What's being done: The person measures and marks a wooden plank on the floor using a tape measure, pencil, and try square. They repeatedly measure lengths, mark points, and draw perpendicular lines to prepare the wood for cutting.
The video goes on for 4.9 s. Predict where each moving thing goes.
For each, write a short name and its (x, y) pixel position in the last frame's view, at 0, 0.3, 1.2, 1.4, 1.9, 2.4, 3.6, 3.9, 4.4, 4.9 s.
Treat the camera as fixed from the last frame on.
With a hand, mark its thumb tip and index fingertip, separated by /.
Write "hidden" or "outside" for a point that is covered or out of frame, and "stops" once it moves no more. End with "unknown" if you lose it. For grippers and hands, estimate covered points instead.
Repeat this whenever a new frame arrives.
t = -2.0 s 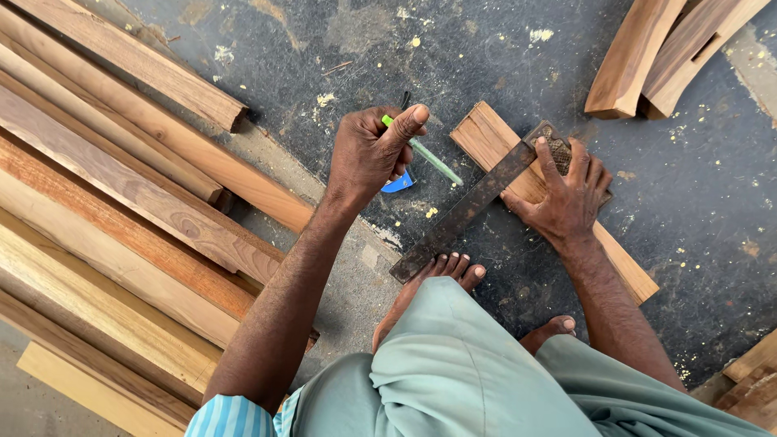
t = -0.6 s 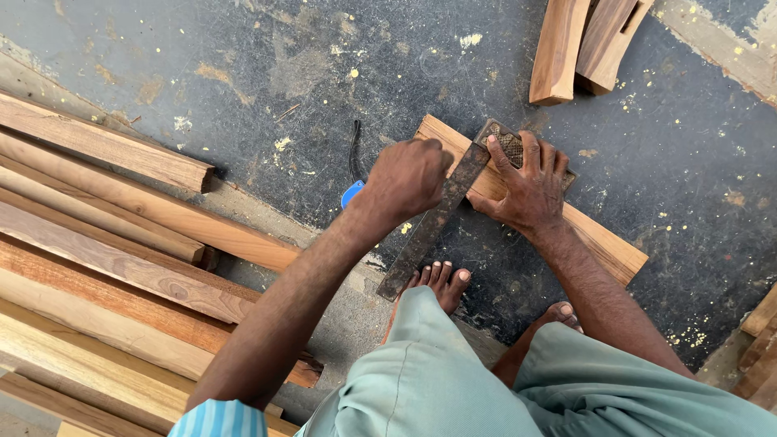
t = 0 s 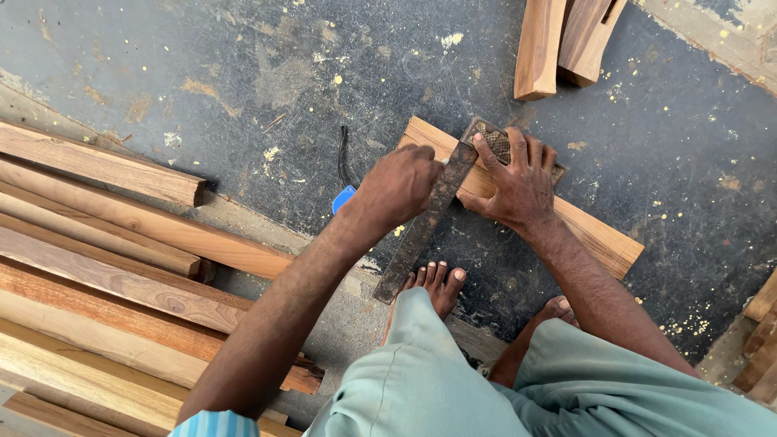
short wooden plank: (520, 198) (520, 198) (503, 197) (517, 175) (524, 195) stops
metal try square: (442, 194) (446, 200) (402, 256) stops
green pen: hidden (394, 171) (623, 307) (612, 268) (656, 273) (504, 267) (622, 211) (623, 213) (620, 214) (626, 218)
blue tape measure: (344, 199) (344, 199) (344, 199) (344, 199) (411, 233) (476, 266) (394, 106) (394, 106) (393, 104) (401, 105)
left hand: (426, 176)/(431, 177) (386, 182)/(385, 177) (489, 212)/(495, 188) (504, 170)/(488, 173) (374, 189)/(358, 150) (468, 283)/(469, 231) (382, 113)/(380, 103) (380, 114)/(376, 106) (381, 112)/(373, 108) (397, 112)/(391, 107)
right hand: (460, 200)/(475, 140) (477, 204)/(493, 160) (603, 303)/(617, 281) (593, 255)/(626, 232) (634, 254)/(636, 247) (484, 276)/(471, 258) (609, 222)/(606, 214) (609, 224)/(603, 214) stops

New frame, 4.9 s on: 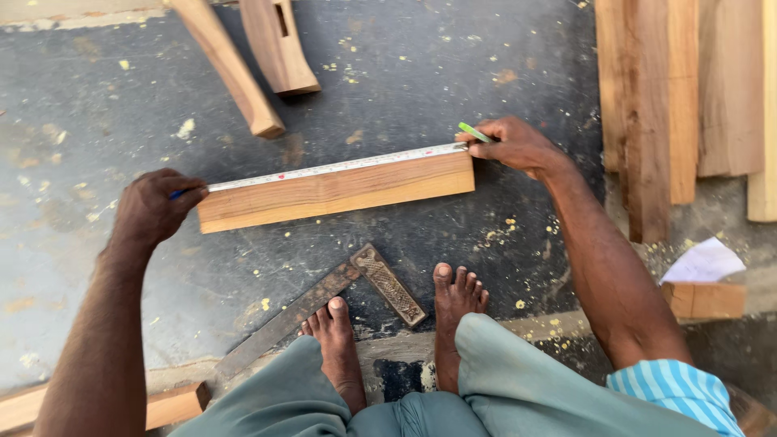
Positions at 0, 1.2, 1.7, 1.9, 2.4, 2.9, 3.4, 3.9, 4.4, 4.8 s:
green pen: (477, 134) (505, 114) (479, 138) (479, 138) (463, 134) (471, 132) (466, 133) (407, 295) (389, 321) (419, 313)
blue tape measure: (177, 194) (196, 181) (180, 201) (175, 202) (168, 202) (170, 202) (170, 202) (188, 199) (200, 197) (160, 203)
left hand: (211, 187)/(207, 184) (227, 177)/(227, 175) (206, 197)/(206, 189) (200, 199)/(199, 191) (196, 200)/(193, 194) stops
right hand: (469, 152)/(463, 139) (489, 138)/(485, 121) (473, 162)/(459, 141) (469, 164)/(457, 142) (448, 146)/(448, 146) (453, 147)/(452, 144) (449, 148)/(445, 145) (411, 297)/(407, 291) (407, 308)/(424, 293) (420, 300)/(434, 313)

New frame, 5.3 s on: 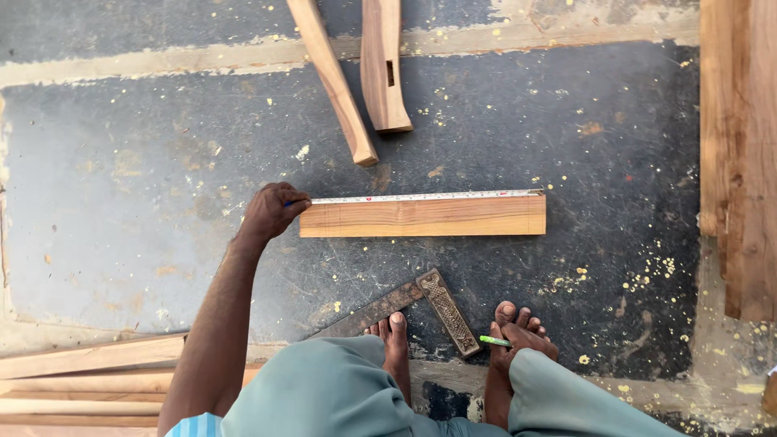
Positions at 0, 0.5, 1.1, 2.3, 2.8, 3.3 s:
green pen: (497, 341) (497, 342) (491, 347) (523, 329) (501, 218) (516, 286)
blue tape measure: (288, 204) (290, 204) (285, 207) (302, 195) (279, 244) hidden
left hand: (312, 200)/(311, 197) (314, 201)/(311, 197) (308, 205)/(306, 203) (323, 193)/(324, 190) (296, 239)/(294, 234) unknown
right hand: (495, 326)/(508, 340) (493, 329)/(502, 333) (491, 335)/(504, 345) (516, 319)/(527, 332) (497, 253)/(514, 192) (488, 298)/(527, 266)

